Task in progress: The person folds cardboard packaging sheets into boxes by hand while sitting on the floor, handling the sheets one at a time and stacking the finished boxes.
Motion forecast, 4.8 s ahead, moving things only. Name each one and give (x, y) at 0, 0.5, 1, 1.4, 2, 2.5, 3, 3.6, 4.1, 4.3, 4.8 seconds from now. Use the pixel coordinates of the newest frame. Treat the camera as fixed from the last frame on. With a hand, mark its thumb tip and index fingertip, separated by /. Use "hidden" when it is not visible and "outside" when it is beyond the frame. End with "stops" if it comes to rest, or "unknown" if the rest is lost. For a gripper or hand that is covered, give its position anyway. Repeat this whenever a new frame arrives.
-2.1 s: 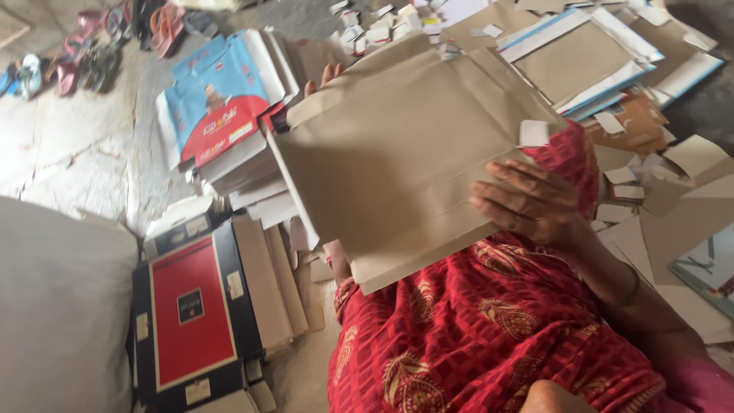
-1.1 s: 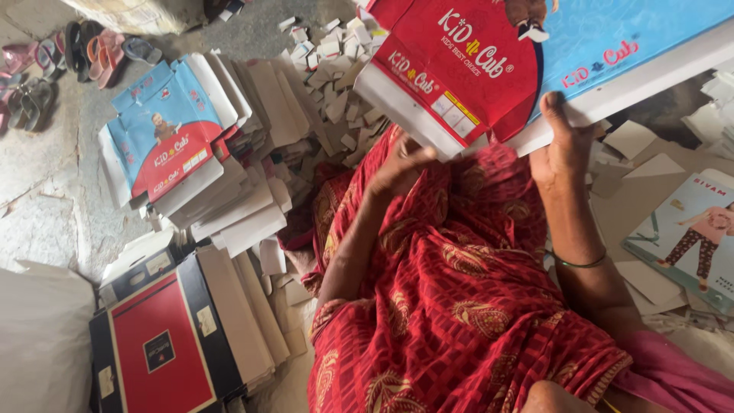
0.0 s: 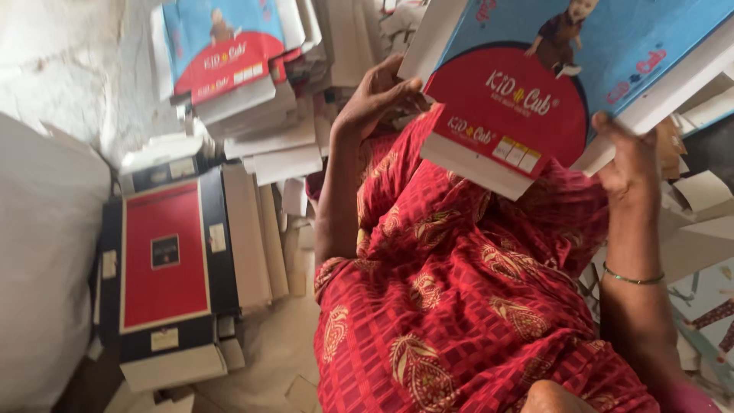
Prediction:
blue and red Kid Cub cardboard sheet: (562, 63) (369, 38) (240, 40) (239, 56) (242, 24) stops
stack of blue-edged flattened boxes: (604, 69) (604, 69) (604, 69) (604, 69) (604, 69) (604, 69) (586, 72) (635, 55) (695, 34) (661, 45) (583, 73)
left hand: (410, 75)/(421, 62) (303, 91)/(285, 76) (205, 93)/(177, 89) (204, 109)/(162, 109) (256, 33)/(220, 5) (455, 108)/(461, 98) (462, 105)/(467, 101) (463, 103)/(469, 100) (440, 105)/(446, 101) (433, 104)/(440, 100) (433, 103)/(437, 99)
right hand: (596, 122)/(628, 93) (448, 39)/(459, 11) (408, 76)/(415, 30) (473, 69)/(481, 24) (543, 97)/(548, 80) (639, 110)/(653, 107) (614, 95)/(651, 102) unknown

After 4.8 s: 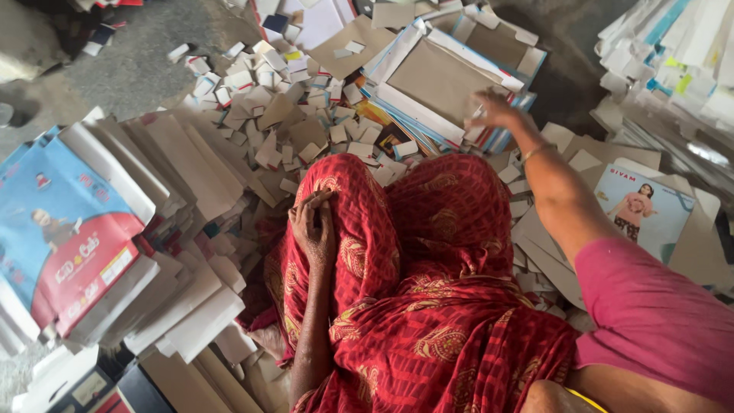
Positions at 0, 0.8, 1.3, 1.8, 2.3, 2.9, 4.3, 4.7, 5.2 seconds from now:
brown cardboard sheet with white and blue flaps: (442, 80) (443, 94) (431, 89) (436, 96) (459, 65) (464, 88) (491, 80) (504, 85) (501, 88)
left hand: (325, 201)/(326, 195) (333, 177)/(334, 170) (335, 176)/(338, 170) (336, 181)/(342, 175) (337, 183)/(340, 177) (425, 99)/(386, 75) (437, 109)/(411, 104) (404, 114)/(405, 119) (417, 118)/(403, 88)
right hand: (458, 128)/(461, 86) (456, 83)/(464, 50) (469, 79)/(464, 66) (481, 83)/(482, 70) (519, 80)/(524, 65) (523, 145)/(523, 128) (500, 147)/(509, 136) (526, 141)/(530, 128) (532, 145)/(541, 136)

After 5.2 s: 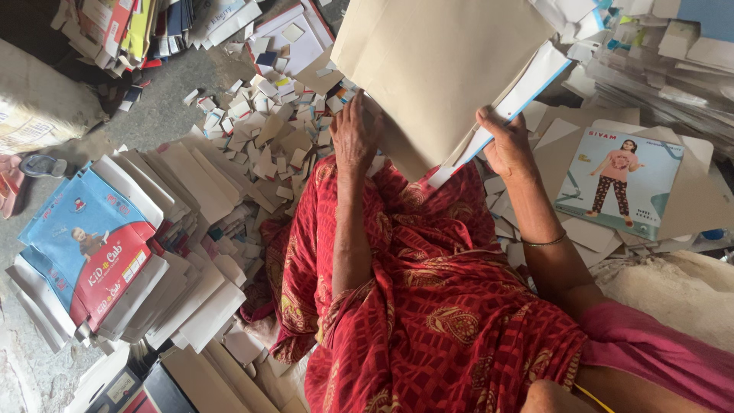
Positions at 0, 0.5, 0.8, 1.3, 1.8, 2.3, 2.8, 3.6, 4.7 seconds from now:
brown cardboard sheet with white and blue flaps: (442, 69) (430, 69) (447, 66) (441, 122) (426, 136) (441, 156) (469, 125) (445, 133) (472, 112)
left hand: (377, 115)/(358, 91) (347, 115)/(349, 114) (305, 115)/(280, 104) (414, 136)/(392, 86) (346, 134)/(349, 131) (353, 108)/(359, 97) (391, 122)/(350, 73) (414, 134)/(408, 113) (350, 117)/(363, 81)
right hand: (480, 111)/(487, 101) (474, 118)/(474, 107) (496, 108)/(497, 100) (509, 130)/(481, 130) (534, 111)/(527, 96) (525, 136)/(524, 103) (543, 106)/(537, 83) (502, 126)/(487, 116) (540, 87)/(547, 86)

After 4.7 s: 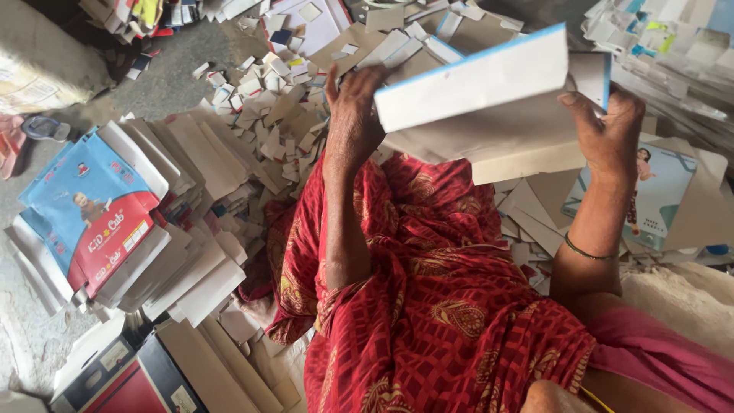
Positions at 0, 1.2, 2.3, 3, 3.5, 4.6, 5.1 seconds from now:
brown cardboard sheet with white and blue flaps: (493, 112) (534, 59) (531, 129) (529, 103) (529, 96) (399, 153) (437, 158)
left hand: (369, 105)/(387, 70) (418, 100)/(423, 85) (424, 80)/(415, 54) (424, 86)/(409, 73) (420, 98)/(421, 76) (437, 138)/(439, 139) (462, 121)/(464, 116)
right hand: (564, 94)/(572, 93) (572, 99)/(577, 86) (587, 133)/(605, 120) (599, 99)/(627, 89) (607, 91)/(634, 75) (483, 142)/(491, 143) (464, 125)/(480, 121)

